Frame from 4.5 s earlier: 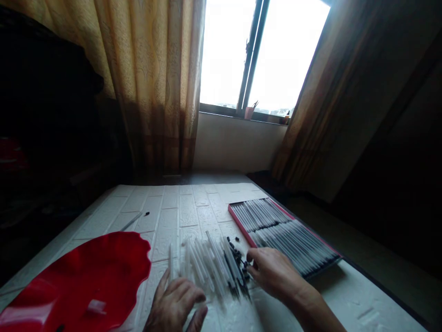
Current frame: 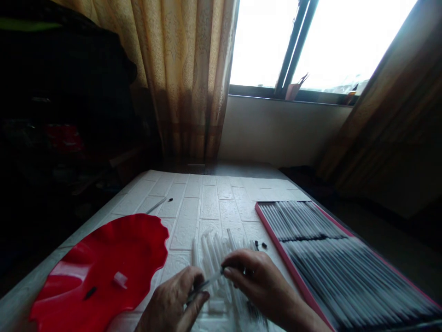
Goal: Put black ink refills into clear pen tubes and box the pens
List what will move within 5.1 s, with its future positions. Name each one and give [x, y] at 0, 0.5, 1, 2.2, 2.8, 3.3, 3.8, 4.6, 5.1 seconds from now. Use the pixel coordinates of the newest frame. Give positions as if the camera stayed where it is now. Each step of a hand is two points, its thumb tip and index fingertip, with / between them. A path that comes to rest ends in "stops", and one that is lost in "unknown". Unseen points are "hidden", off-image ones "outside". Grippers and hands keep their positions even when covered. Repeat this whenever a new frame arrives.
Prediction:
clear pen tube: [202, 287] [205, 281] [208, 280] [209, 278] [210, 279] [211, 278] [212, 280] stops
small black pen end cap: [222, 270] [225, 268] [229, 269] [235, 264] [236, 263] [245, 253] [274, 267] [277, 276] [280, 284]
left hand: [205, 291]/[204, 288] [205, 291]/[207, 287] [205, 291]/[209, 284] [205, 289]/[206, 285] [205, 292]/[204, 285] [203, 284]/[198, 305] [204, 290]/[204, 296] [206, 292]/[206, 300] [205, 294]/[208, 293]
right hand: [224, 272]/[223, 276] [228, 271]/[224, 273] [231, 270]/[227, 271] [237, 266]/[232, 266] [238, 266]/[233, 266] [249, 255]/[244, 256] [282, 267]/[275, 268] [239, 269]/[234, 274] [273, 221]/[269, 227]

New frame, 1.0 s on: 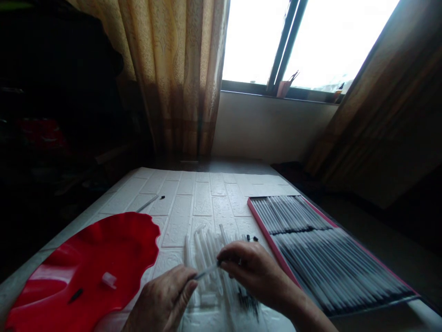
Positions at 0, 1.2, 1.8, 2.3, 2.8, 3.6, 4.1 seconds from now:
small black pen end cap: [219, 263] [225, 258] [226, 257] [235, 247] [263, 259] [266, 267] [268, 274]
left hand: [195, 287]/[199, 279] [195, 284]/[196, 281] [195, 287]/[195, 280] [193, 279]/[189, 300] [194, 286]/[195, 291] [196, 288]/[196, 295] [194, 290]/[198, 288]
right hand: [222, 264]/[217, 265] [227, 260]/[223, 261] [228, 260]/[223, 260] [238, 249]/[234, 250] [271, 259]/[264, 260] [229, 263]/[224, 268] [262, 215]/[259, 220]

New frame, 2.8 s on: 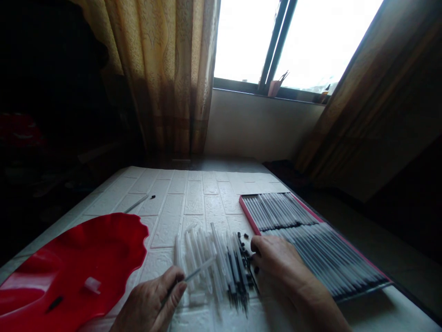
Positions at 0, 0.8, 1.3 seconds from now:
small black pen end cap: [253, 255] [255, 263] [256, 271]
right hand: [261, 255]/[254, 256] [219, 262]/[214, 267] [251, 213]/[248, 218]

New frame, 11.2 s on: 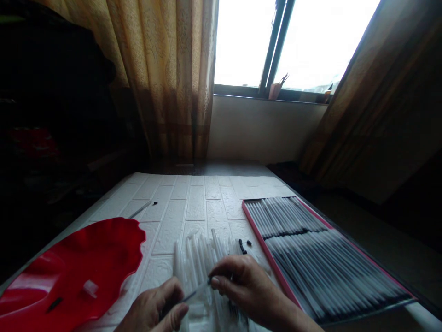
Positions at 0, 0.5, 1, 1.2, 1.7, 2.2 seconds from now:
clear pen tube: [188, 297] [186, 293] [190, 293] [187, 292] [188, 285] [190, 283]
small black pen end cap: [210, 280] [212, 274] [214, 273] [216, 271] [219, 265] [221, 262]
left hand: [189, 304]/[176, 321] [189, 305]/[180, 309] [187, 299]/[183, 312] [187, 302]/[182, 300] [185, 298]/[184, 297] [183, 295]/[186, 285]
right hand: [212, 283]/[207, 286] [215, 278]/[209, 281] [217, 276]/[211, 276] [217, 274]/[212, 275] [220, 269]/[215, 270] [223, 265]/[219, 267]

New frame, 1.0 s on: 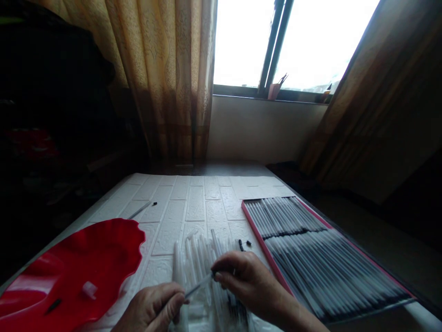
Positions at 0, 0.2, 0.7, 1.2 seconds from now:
clear pen tube: [189, 293] [187, 292] [188, 285] [190, 283]
small black pen end cap: [213, 274] [215, 272] [219, 265] [221, 263]
left hand: [186, 299]/[182, 313] [187, 303]/[182, 301] [185, 298]/[184, 298] [182, 296]/[185, 285]
right hand: [216, 276]/[211, 276] [217, 274]/[212, 276] [220, 270]/[214, 271] [223, 265]/[218, 267]

